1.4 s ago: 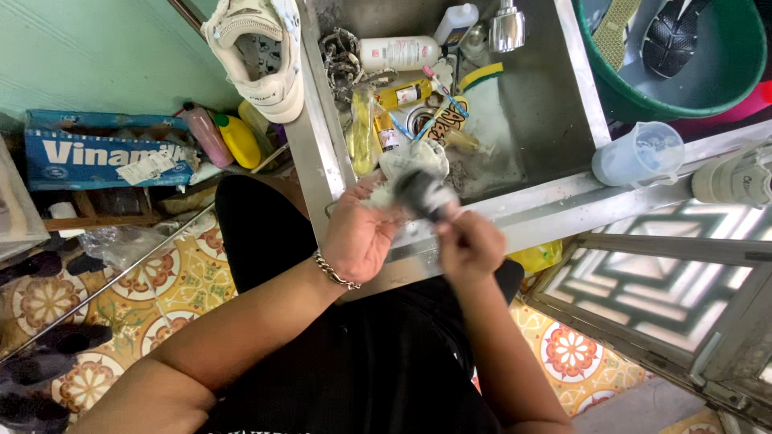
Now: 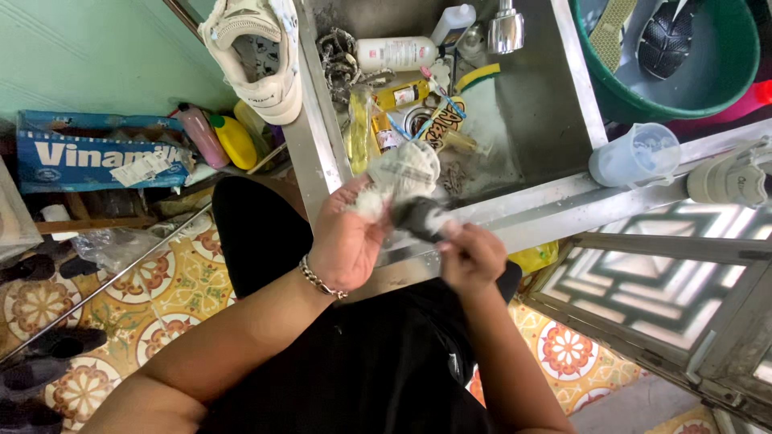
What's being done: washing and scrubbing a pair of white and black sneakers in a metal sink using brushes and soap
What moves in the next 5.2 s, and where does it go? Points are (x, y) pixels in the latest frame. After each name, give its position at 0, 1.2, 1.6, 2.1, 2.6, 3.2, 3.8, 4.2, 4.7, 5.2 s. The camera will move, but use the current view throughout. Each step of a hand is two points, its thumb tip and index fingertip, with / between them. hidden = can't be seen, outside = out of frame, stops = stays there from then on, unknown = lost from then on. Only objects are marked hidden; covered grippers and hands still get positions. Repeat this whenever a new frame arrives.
white sneaker with black stripes: (401, 178) (407, 175) (421, 158) (450, 151) (476, 111) (485, 103) (510, 114) (491, 89) (461, 130) (471, 124)
black scrub brush: (422, 219) (434, 190) (417, 185) (469, 124) hidden hidden hidden hidden hidden hidden
left hand: (382, 211)/(383, 178) (387, 213)/(389, 179) (402, 186)/(400, 160) (436, 151)/(445, 142) (435, 13)/outside (468, 66)/(468, 55) (478, 146)/(476, 145) (486, 104)/(471, 115) (448, 172)/(437, 169) (450, 140)/(441, 135)
right hand: (431, 230)/(439, 219) (440, 213)/(448, 212) (435, 198)/(441, 194) (459, 128)/(454, 132) (488, 93)/(475, 104) (487, 104)/(489, 107) (529, 112)/(531, 113) (508, 98)/(519, 92) (505, 113)/(463, 122) (524, 111)/(486, 103)

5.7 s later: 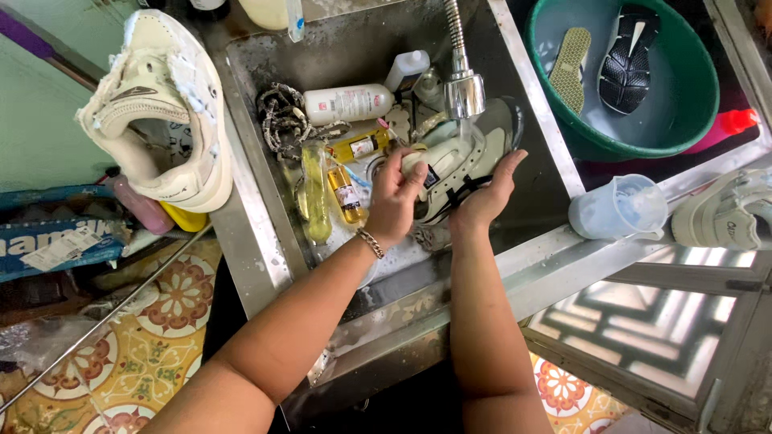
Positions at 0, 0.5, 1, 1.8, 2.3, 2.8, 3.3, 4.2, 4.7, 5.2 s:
white sneaker with black stripes: (463, 163) (473, 167) (467, 163) (427, 208) (428, 224) (432, 218) (443, 205) (437, 214) (443, 192) (461, 180)
left hand: (424, 165)/(426, 168) (450, 139)/(453, 139) (453, 157)/(444, 140) (453, 142)/(447, 130) (476, 147)/(468, 164) (467, 138)/(458, 156) (456, 140)/(454, 124) (466, 127)/(465, 142) (461, 130)/(440, 103) (435, 179)/(459, 131)
right hand: (516, 155)/(489, 143) (520, 157)/(499, 149) (515, 151)/(490, 144) (461, 166)/(452, 178) (458, 170)/(443, 174) (463, 166)/(445, 172) (481, 159)/(454, 166) (478, 168)/(456, 175) (489, 149)/(453, 158) (513, 155)/(476, 140)

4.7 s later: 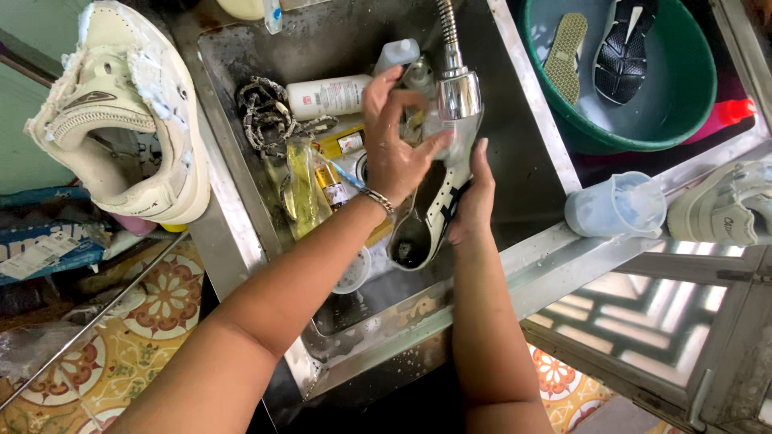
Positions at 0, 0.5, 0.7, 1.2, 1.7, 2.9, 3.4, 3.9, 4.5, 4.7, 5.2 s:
white sneaker with black stripes: (437, 193) (455, 180) (458, 170) (482, 147) (485, 140) (453, 165) (423, 164) (449, 150) (402, 130) (408, 116) (394, 99)
bunch of beige shoelaces: hidden hidden hidden hidden (417, 225) hidden hidden hidden hidden hidden (446, 178)
left hand: (456, 130)/(433, 101) (428, 178)/(453, 129) (433, 167)/(440, 116) (418, 169)/(425, 164) (408, 185)/(421, 155) (432, 166)/(423, 196) (426, 209)/(418, 200) (419, 169)/(401, 132) (392, 158)/(387, 144) (399, 158)/(392, 132) (383, 151)/(376, 121)
right hand: (484, 146)/(446, 154) (510, 154)/(471, 137) (512, 149)/(473, 129) (541, 153)/(519, 122) (545, 144)/(522, 116) (512, 140)/(487, 122) (475, 139)/(422, 142) (505, 129)/(471, 123) (440, 212)/(441, 205) (432, 207)/(430, 198) (450, 165)/(452, 175)

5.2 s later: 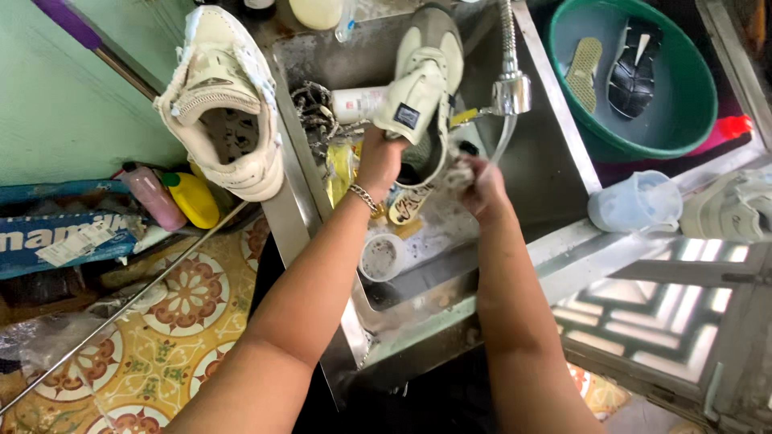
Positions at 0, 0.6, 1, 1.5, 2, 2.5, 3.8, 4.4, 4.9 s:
white sneaker with black stripes: (422, 96) (401, 139) (393, 142) (396, 134) (400, 134) (401, 138) (443, 174) stops
black scrub brush: hidden hidden hidden hidden hidden hidden hidden (423, 159) (414, 177)
bunch of beige shoelaces: (460, 176) (467, 172) (477, 165) (484, 155) (485, 145) (489, 141) (436, 147) (384, 126) (370, 94)
left hand: (410, 143)/(404, 116) (390, 174)/(387, 151) (384, 172)/(380, 152) (387, 164)/(386, 149) (390, 165)/(391, 152) (392, 166)/(392, 150) (435, 125)/(443, 126) (355, 94)/(373, 113) (329, 62)/(392, 41)
right hand: (463, 165)/(463, 174) (503, 144)/(478, 161) (518, 146)/(479, 125) (496, 132)/(485, 120) (533, 134)/(492, 115) (522, 134)/(503, 101) (490, 125)/(495, 116) (428, 178)/(432, 180) (416, 162)/(422, 166)

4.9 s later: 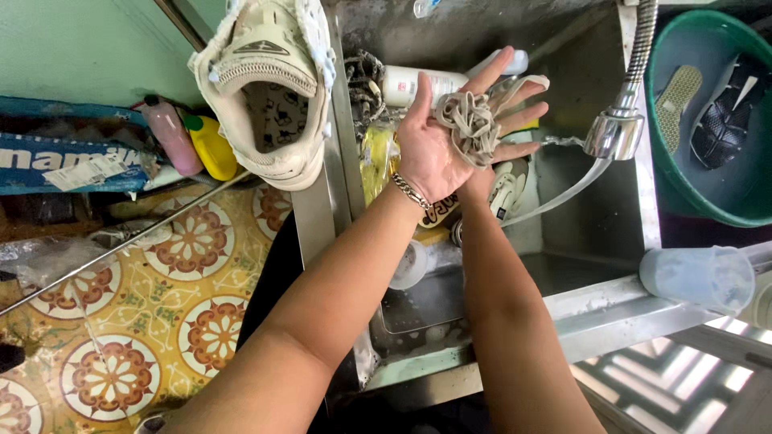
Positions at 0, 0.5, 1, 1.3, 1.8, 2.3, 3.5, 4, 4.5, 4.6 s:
black scrub brush: (466, 196) (451, 220) (412, 266) (467, 256) (513, 240) (492, 244) (462, 268) (507, 252) (480, 285) (510, 278)
bunch of beige shoelaces: (470, 123) (474, 109) (456, 136) (441, 169) (459, 216) (463, 235) (460, 219) (476, 268) (472, 237) (474, 265)
left hand: (429, 69)/(508, 52) (481, 98)/(482, 54) (440, 107)/(469, 126) (424, 122)/(444, 149) (435, 182)/(459, 188) (436, 196)/(464, 214) (430, 195)/(474, 216) (447, 213)/(450, 256) (437, 208)/(486, 229) (443, 220)/(465, 253)
right hand: (459, 164)/(464, 169) (471, 236)/(476, 220) (441, 270)/(445, 273) (518, 293)/(512, 280) (506, 296)/(521, 264) (498, 278)/(496, 274) (480, 302)/(478, 295) (506, 295)/(506, 287) (486, 316)/(486, 314) (504, 310)/(506, 302)

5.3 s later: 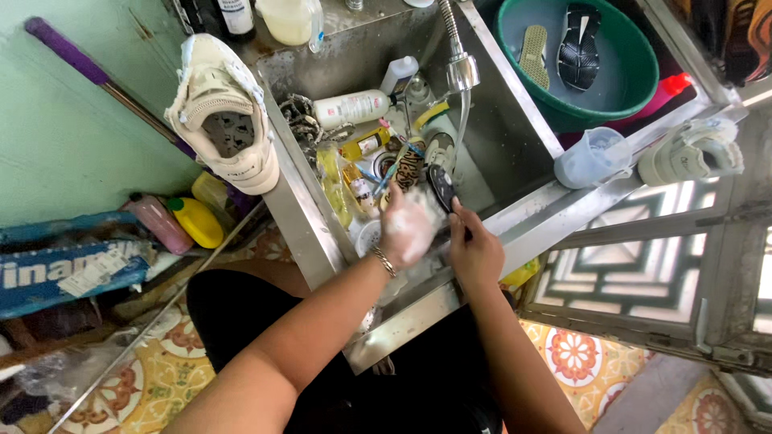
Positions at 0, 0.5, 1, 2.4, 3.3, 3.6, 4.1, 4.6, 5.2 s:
black scrub brush: (443, 190) (406, 216) (438, 191) (476, 191) (419, 220) (407, 227) (405, 204) hidden hidden
bunch of beige shoelaces: (422, 207) (400, 182) (422, 216) (424, 204) (407, 195) (402, 198) (395, 210) (386, 183) (443, 129)
left hand: (380, 181)/(397, 208) (369, 175)/(389, 195) (377, 184)/(407, 198) (373, 188)/(409, 205) (386, 183)/(413, 185) (381, 185)/(398, 199) (373, 185)/(394, 188) (378, 162)/(384, 167) (470, 116)/(469, 131)
right hand: (446, 226)/(444, 214) (431, 237)/(432, 231) (446, 222)/(446, 214) (459, 220)/(476, 208) (448, 238)/(450, 223) (436, 246)/(438, 241) (429, 230)/(428, 229) (417, 199)/(415, 191) (446, 144)/(440, 147)

